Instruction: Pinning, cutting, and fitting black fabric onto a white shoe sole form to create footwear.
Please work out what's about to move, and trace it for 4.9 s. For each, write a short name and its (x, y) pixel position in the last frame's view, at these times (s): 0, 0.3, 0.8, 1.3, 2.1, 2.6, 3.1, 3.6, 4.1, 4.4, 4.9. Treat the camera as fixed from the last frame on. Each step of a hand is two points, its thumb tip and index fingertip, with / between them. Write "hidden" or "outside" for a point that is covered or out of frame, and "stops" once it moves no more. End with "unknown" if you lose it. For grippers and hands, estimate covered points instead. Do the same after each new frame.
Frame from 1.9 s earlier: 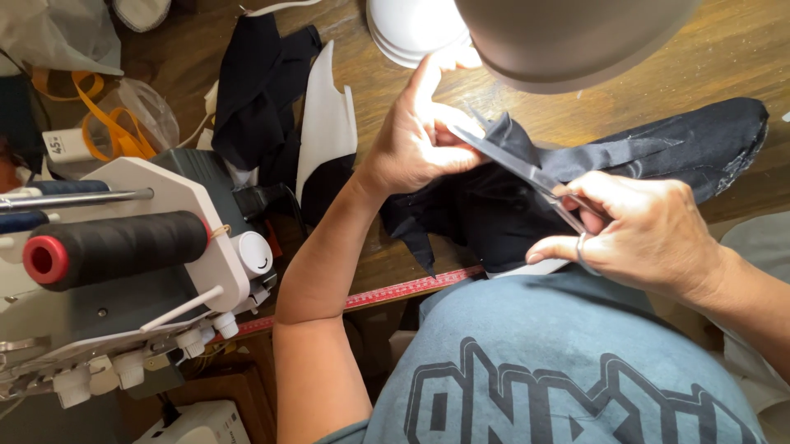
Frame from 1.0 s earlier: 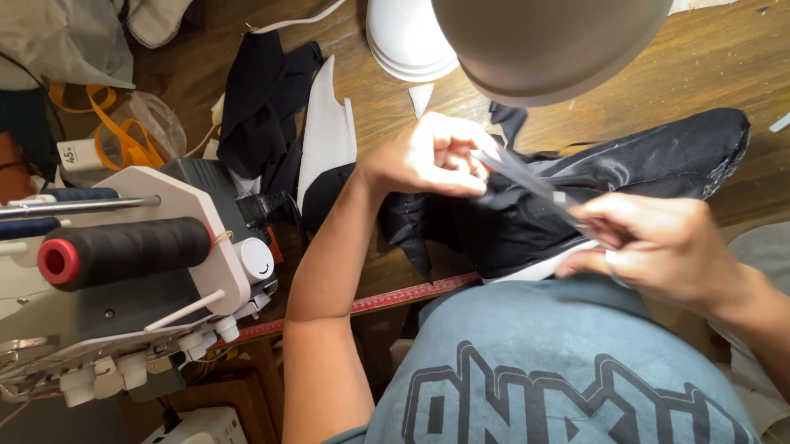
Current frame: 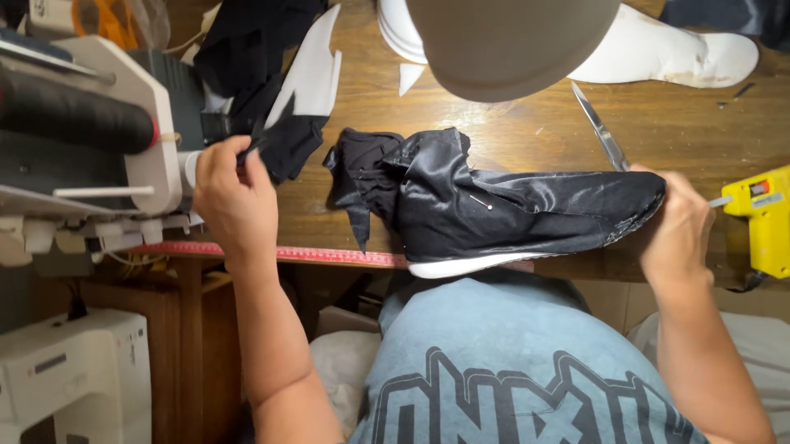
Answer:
black fabric-covered shoe with white sole: (512, 212) (512, 212) (518, 216) (533, 200) (524, 202) (510, 207) (520, 195) (515, 191) (499, 189) (483, 204) (487, 197)
crumpled black cloth: (365, 170) (365, 170) (365, 170) (365, 170) (365, 170) (365, 170) (370, 133) (345, 136) stops
left hand: (248, 158)/(247, 143) (404, 216)/(372, 168) (432, 173)/(427, 186) (534, 215)/(552, 207) (494, 236)/(454, 160) (455, 252)/(393, 200) (412, 203)/(400, 172) (437, 243)/(447, 221) (468, 235)/(453, 218) (288, 292)/(331, 270) (309, 308)/(310, 261)
right hand: (635, 195)/(633, 169) (670, 150)/(673, 139) (568, 232)/(597, 201) (594, 230)/(618, 212) (603, 243)/(619, 188) (536, 252)/(606, 170) (573, 228)/(644, 183) (534, 247)/(557, 200) (470, 226)/(478, 218) (474, 191)/(475, 191) (480, 178)/(491, 178)

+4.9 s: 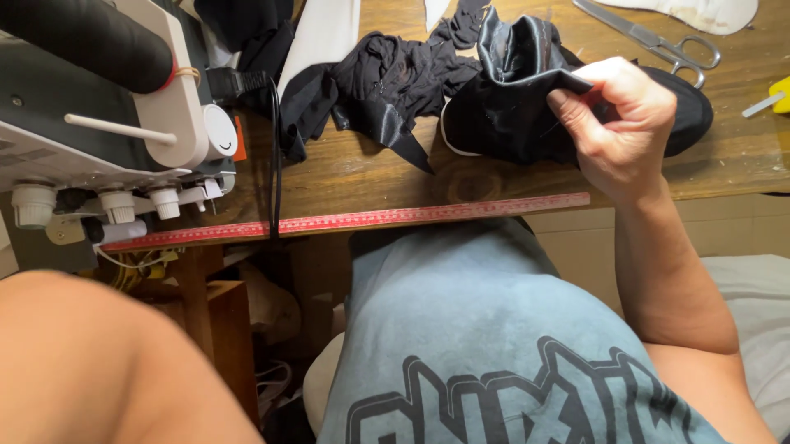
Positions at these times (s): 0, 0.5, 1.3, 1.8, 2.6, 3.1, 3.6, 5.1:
black fabric-covered shoe with white sole: (562, 111) (593, 94) (576, 127) (555, 103) (615, 93) (603, 102) stops
left hand: (475, 182)/(476, 114) (572, 187)/(571, 78) (474, 168)/(497, 151) (456, 80)/(448, 61) (492, 81)/(516, 62) (461, 78)/(480, 80) (539, 150)/(525, 121) (569, 99)/(589, 102)
right hand: (554, 88)/(566, 86) (555, 138)/(561, 129) (563, 85)/(550, 85) (591, 109)/(585, 122) (512, 91)/(512, 103) (522, 75)/(516, 98) (623, 260)/(619, 265) (564, 171)/(592, 153)

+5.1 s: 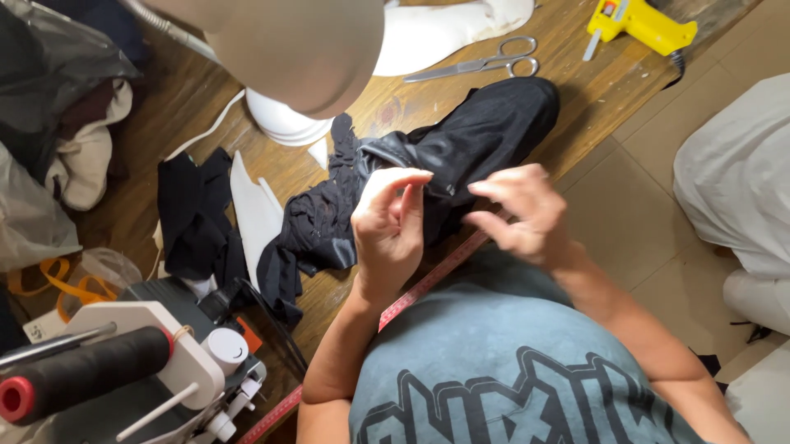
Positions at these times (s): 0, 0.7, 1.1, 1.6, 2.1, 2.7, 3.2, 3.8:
black fabric-covered shoe with white sole: (457, 148) (464, 149) (463, 150) (479, 193) (475, 199) (474, 188) (454, 171) (456, 170)
left hand: (415, 185)/(429, 178) (434, 218)/(425, 179) (436, 240)/(439, 184) (436, 239)/(399, 185) (418, 206)/(410, 167) (388, 193)/(391, 181) (408, 187)/(401, 182) (413, 200)/(398, 186)
right hand: (469, 209)/(474, 188) (460, 207)/(455, 195) (522, 175)/(515, 176) (527, 185)/(531, 157) (499, 207)/(516, 163) (496, 186)/(501, 174) (491, 162)/(485, 175) (464, 177)/(463, 161)

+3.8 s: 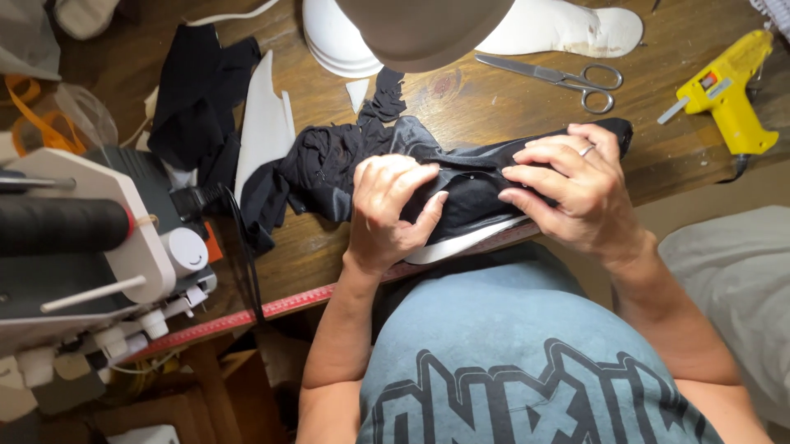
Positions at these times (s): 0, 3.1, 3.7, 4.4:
black fabric-covered shoe with white sole: (494, 179) (481, 163) (495, 182) (532, 202)
left hand: (441, 191)/(434, 170) (438, 148)/(436, 139) (448, 128)/(451, 90) (468, 255)/(497, 249)

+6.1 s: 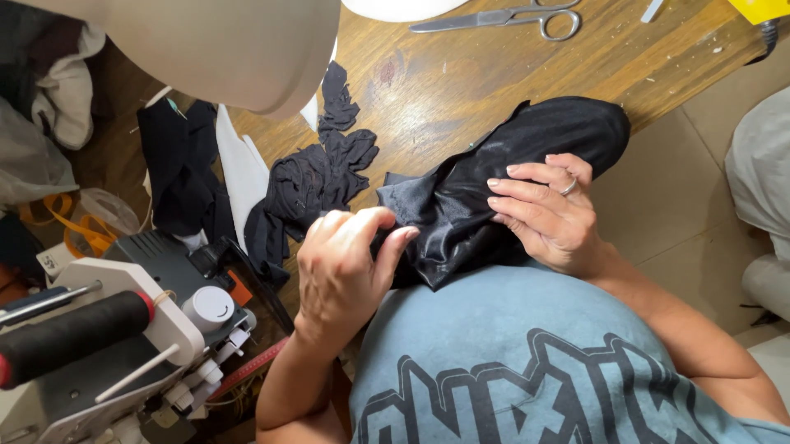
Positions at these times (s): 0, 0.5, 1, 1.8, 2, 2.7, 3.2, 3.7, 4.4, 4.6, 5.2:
black fabric-covered shoe with white sole: (494, 179) (492, 191) (486, 201) (487, 203) (484, 199) (502, 196) (491, 192) (487, 181) (506, 175) (502, 173) (503, 162)
left hand: (412, 231)/(393, 221) (433, 247)/(396, 207) (459, 263)/(418, 244) (422, 254)/(391, 244) (454, 234)/(392, 208) (420, 214)/(398, 207) (462, 239)/(418, 185) (462, 249)/(435, 190) (421, 222)/(418, 183) (411, 229)/(412, 223) (425, 206)/(423, 203)
right hand: (492, 214)/(488, 208) (507, 185)/(509, 168) (490, 213)/(489, 200) (511, 166)/(514, 162) (519, 192)/(521, 179) (520, 186)/(519, 179) (494, 209)/(494, 204) (491, 227)/(482, 221) (481, 237)/(471, 225) (487, 231)/(473, 231) (498, 237)/(493, 219)

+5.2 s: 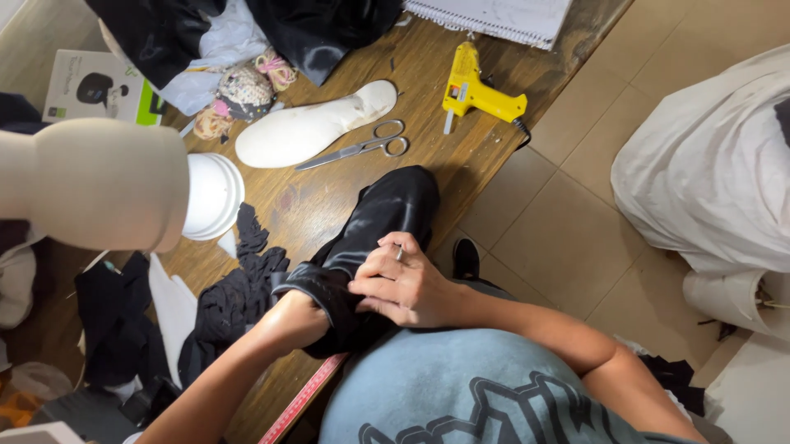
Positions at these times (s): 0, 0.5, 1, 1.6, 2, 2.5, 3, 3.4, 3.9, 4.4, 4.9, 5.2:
black fabric-covered shoe with white sole: (364, 247) (360, 247) (364, 238) (364, 241) (353, 241) stops
left hand: (325, 297)/(322, 295) (334, 296)/(332, 291) (331, 298)/(326, 289) (322, 290)/(314, 278) (315, 297)/(308, 283) (276, 282)/(305, 267) (275, 285)/(309, 269) (301, 300)/(343, 270) (339, 320)/(376, 269) (324, 300)/(362, 267) (318, 302)/(355, 267) (318, 302)/(355, 267)
right hand: (355, 303)/(351, 290) (360, 287)/(359, 288) (363, 288)/(356, 287) (408, 286)/(377, 203) (390, 251)/(380, 191) (382, 241)/(381, 184) (378, 240)/(383, 183) (376, 237)/(384, 186) (378, 232)/(388, 184) (374, 232)/(387, 183) (377, 226)/(388, 183) (377, 222)/(388, 182)

